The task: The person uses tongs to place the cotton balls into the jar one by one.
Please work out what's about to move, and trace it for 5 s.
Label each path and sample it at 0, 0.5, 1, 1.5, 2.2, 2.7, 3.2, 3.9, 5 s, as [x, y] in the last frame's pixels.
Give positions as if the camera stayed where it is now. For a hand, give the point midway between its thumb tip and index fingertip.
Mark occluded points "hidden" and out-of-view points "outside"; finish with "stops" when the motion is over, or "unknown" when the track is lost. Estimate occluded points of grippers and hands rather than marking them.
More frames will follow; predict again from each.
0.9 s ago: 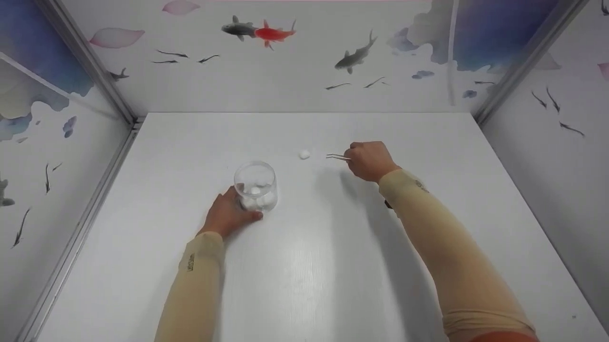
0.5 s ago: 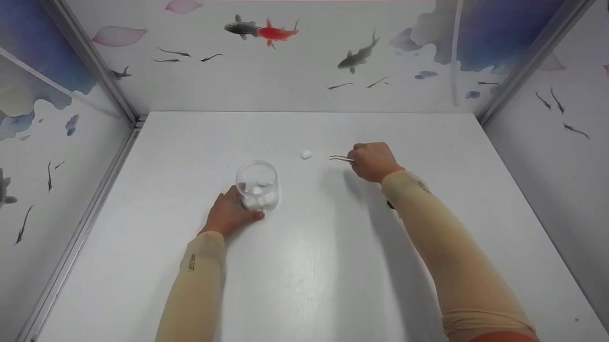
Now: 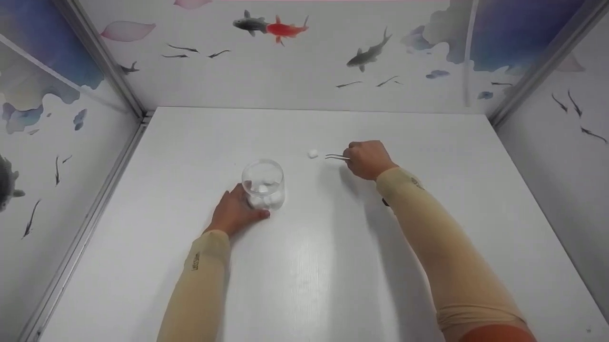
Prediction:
metal tweezers: [338, 157] [328, 153] [322, 153] [326, 154] [328, 166] [312, 162] [289, 170] [289, 173] [331, 186]
white cotton ball: [313, 153] [313, 153] [313, 153] [314, 154] [314, 165] [298, 160] [273, 170] hidden hidden
right hand: [350, 161] [342, 158] [338, 156] [342, 157] [343, 170] [331, 166] [307, 172] [307, 175] [347, 192]

